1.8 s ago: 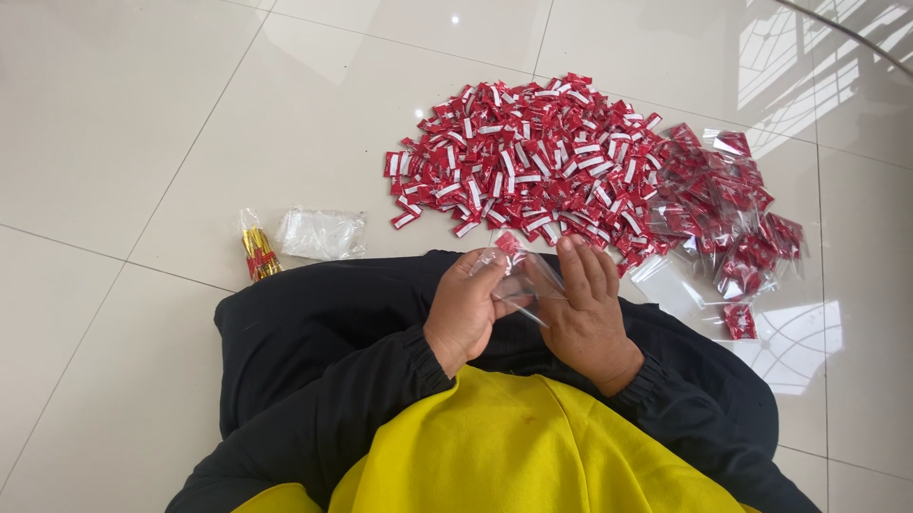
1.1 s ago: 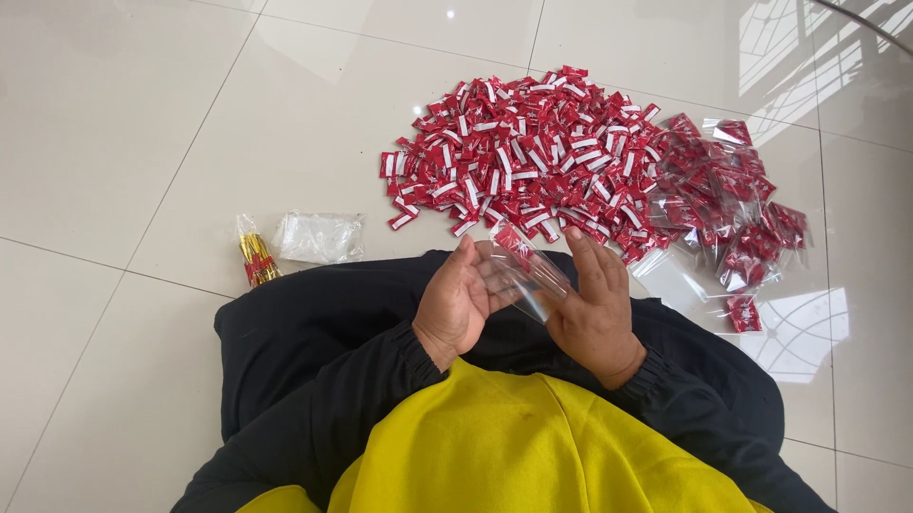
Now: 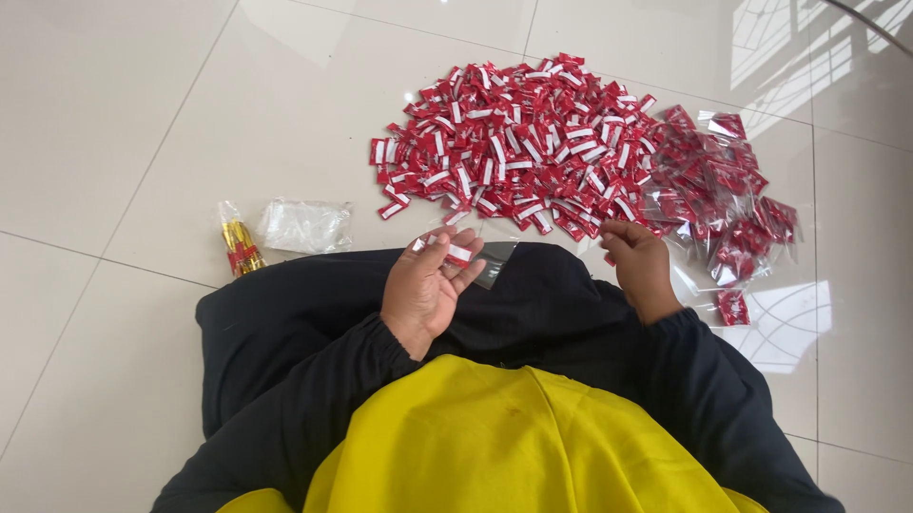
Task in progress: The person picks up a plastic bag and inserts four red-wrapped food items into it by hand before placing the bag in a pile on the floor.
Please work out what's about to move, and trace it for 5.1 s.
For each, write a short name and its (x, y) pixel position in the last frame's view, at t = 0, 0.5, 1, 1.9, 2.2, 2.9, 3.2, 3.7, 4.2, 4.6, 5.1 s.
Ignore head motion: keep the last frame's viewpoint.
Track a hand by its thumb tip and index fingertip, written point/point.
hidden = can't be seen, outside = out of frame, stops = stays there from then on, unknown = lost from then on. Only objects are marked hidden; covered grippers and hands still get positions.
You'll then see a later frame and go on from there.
clear plastic bag: (468, 258) (481, 261) (482, 264) (479, 264) (481, 262) (484, 262) (505, 269) (511, 265) (509, 261) (513, 264) (517, 270)
red and white candy packet: (455, 254) (463, 261) (463, 265) (464, 256) (466, 254) (469, 253) (490, 267) (489, 259) (486, 256) (487, 260) (489, 267)
red and white candy packet: hidden hidden hidden (549, 267) (540, 270) (535, 262) (525, 274) (530, 261) (524, 251) (523, 257) (511, 256)
left hand: (444, 233)/(452, 226) (451, 239)/(459, 234) (448, 241)/(456, 236) (449, 233)/(458, 228) (447, 228)/(460, 224) (451, 229)/(465, 223) (479, 243)/(486, 237) (486, 244)/(491, 234) (479, 242)/(488, 235) (480, 245)/(490, 235) (490, 252)/(498, 241)
right hand: (603, 239)/(597, 227) (581, 246)/(575, 238) (580, 253)/(577, 247) (569, 275)/(572, 256) (556, 272)/(562, 257) (551, 267)/(559, 258) (549, 262)/(563, 259) (546, 270)/(559, 274) (562, 270)/(560, 268) (571, 290)/(549, 276) (557, 294)/(530, 273)

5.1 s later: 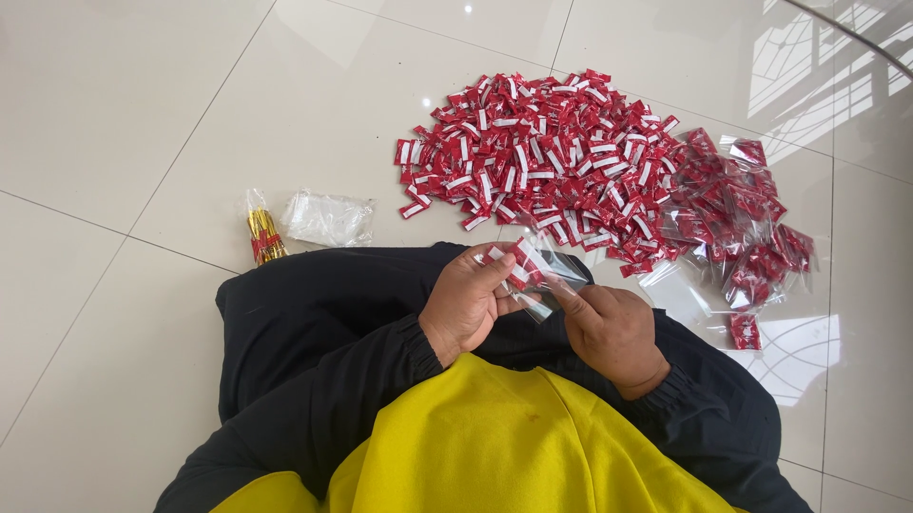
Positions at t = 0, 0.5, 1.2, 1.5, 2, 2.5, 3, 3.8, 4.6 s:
clear plastic bag: (536, 275) (535, 279) (507, 276) (495, 274) (504, 275) (501, 267) (505, 266) (520, 275) (521, 278)
red and white candy packet: (509, 269) (508, 273) (483, 272) (470, 270) (479, 271) (474, 265) (479, 262) (497, 272) (494, 275)
red and white candy packet: (531, 261) (522, 263) (496, 260) (484, 258) (494, 257) (489, 251) (492, 248) (512, 261) (508, 264)
red and white candy packet: hidden hidden (628, 267) (627, 264) (624, 257) (596, 267) (558, 289) (555, 271) (544, 280)
left hand: (512, 255)/(519, 245) (515, 260)/(516, 255) (493, 251)/(484, 251) (479, 247)/(471, 245) (484, 246)/(478, 244) (480, 240)/(474, 237) (481, 235)/(479, 235) (505, 249)/(497, 248) (502, 249)/(491, 249)
right hand: (573, 301)/(549, 279) (565, 306)/(528, 277) (634, 273)/(625, 263) (628, 265)/(622, 264) (640, 254)/(635, 244) (598, 282)/(597, 251) (572, 299)/(572, 288) (572, 282)/(582, 281) (570, 313)/(548, 299)

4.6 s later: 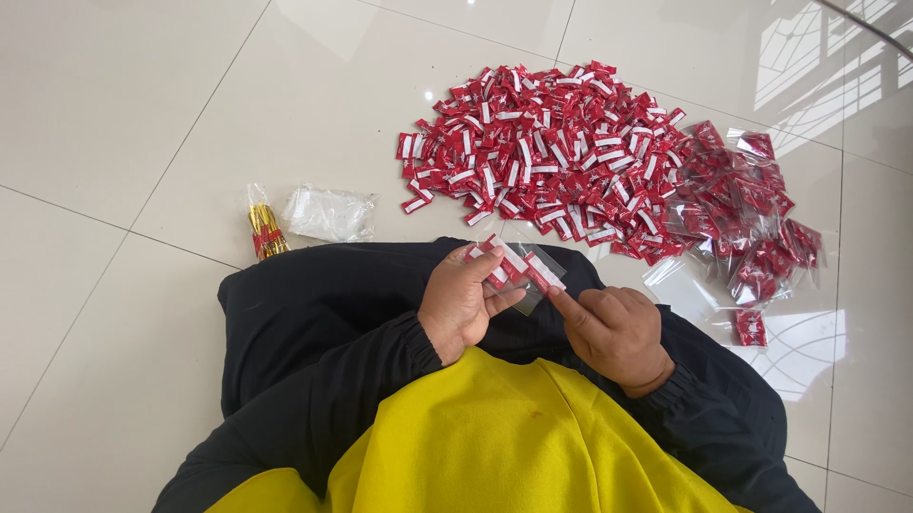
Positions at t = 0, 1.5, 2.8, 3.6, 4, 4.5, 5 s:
clear plastic bag: (521, 272) (549, 295) (567, 323) (569, 319) (578, 324) (577, 314) (576, 316)
red and white candy packet: (494, 269) hidden (531, 315) (533, 325) (541, 329) stops
red and white candy packet: (508, 258) hidden (546, 307) (546, 296) (551, 302) (551, 286) (552, 290)
red and white candy packet: (544, 274) (543, 296) (561, 338) (563, 333) (570, 343) (565, 328) (568, 330)
left hand: (501, 243)/(491, 243) (544, 302)/(553, 289) (551, 320)/(554, 280) (549, 309)/(554, 261) (560, 316)/(566, 270) (547, 299)/(551, 274) (552, 307)/(553, 284)
right hand: (570, 308)/(548, 293) (570, 303)/(554, 297) (612, 350)/(569, 327) (615, 371)/(581, 329) (625, 354)/(573, 340) (627, 350)/(573, 318) (625, 342)/(573, 314)

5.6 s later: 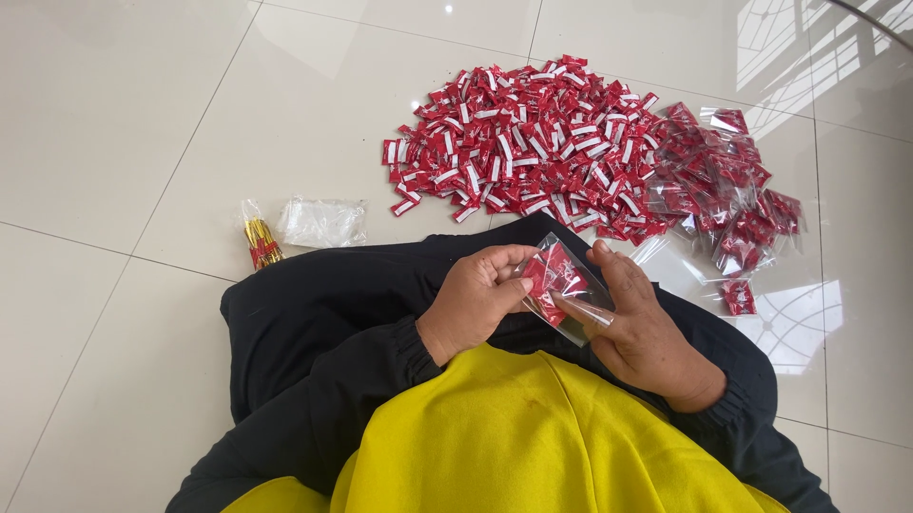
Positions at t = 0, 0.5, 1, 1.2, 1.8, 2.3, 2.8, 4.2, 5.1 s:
clear plastic bag: (562, 288) (559, 288) (556, 284) (553, 282) (552, 287) (550, 288) (548, 295) stops
red and white candy packet: (534, 291) (530, 291) (528, 285) (525, 285) (523, 287) (520, 288) (515, 297) (514, 302) (512, 312)
red and white candy packet: (542, 265) (539, 263) (536, 257) (532, 255) (530, 262) (526, 264) (522, 269) (521, 270) (518, 282)
red and white candy packet: (551, 304) (543, 301) (540, 296) (536, 295) (535, 294) (535, 295) (530, 305) (530, 309) (534, 314)
left hand: (541, 281)/(544, 255) (537, 282)/(540, 253) (532, 272)/(530, 245) (530, 273)/(526, 245) (535, 279)/(527, 246) (536, 278)/(527, 249) (537, 275)/(528, 259) (537, 279)/(534, 268) (532, 276)/(534, 273)
right hand: (600, 321)/(552, 302) (587, 313)/(549, 304) (586, 317)/(552, 303) (590, 317)/(556, 307) (584, 303)/(550, 296) (577, 304)/(544, 295) (581, 304)/(546, 303) (582, 309)/(546, 300) (597, 307)/(560, 292)

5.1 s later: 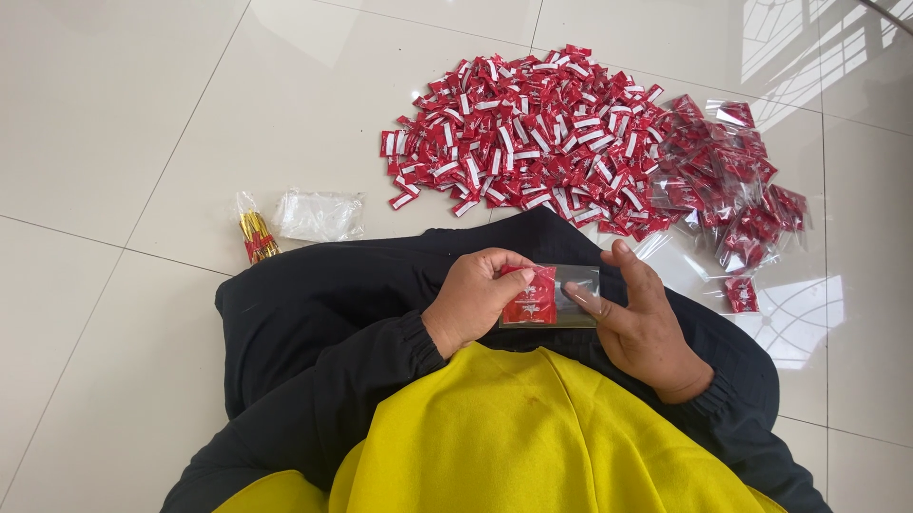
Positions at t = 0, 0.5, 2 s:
clear plastic bag: (548, 296) (555, 305) (744, 246)
left hand: (533, 273)/(535, 269) (541, 273)/(541, 266) (455, 266)/(453, 257)
right hand: (599, 304)/(562, 289) (576, 311)/(591, 258) (640, 275)/(655, 267)

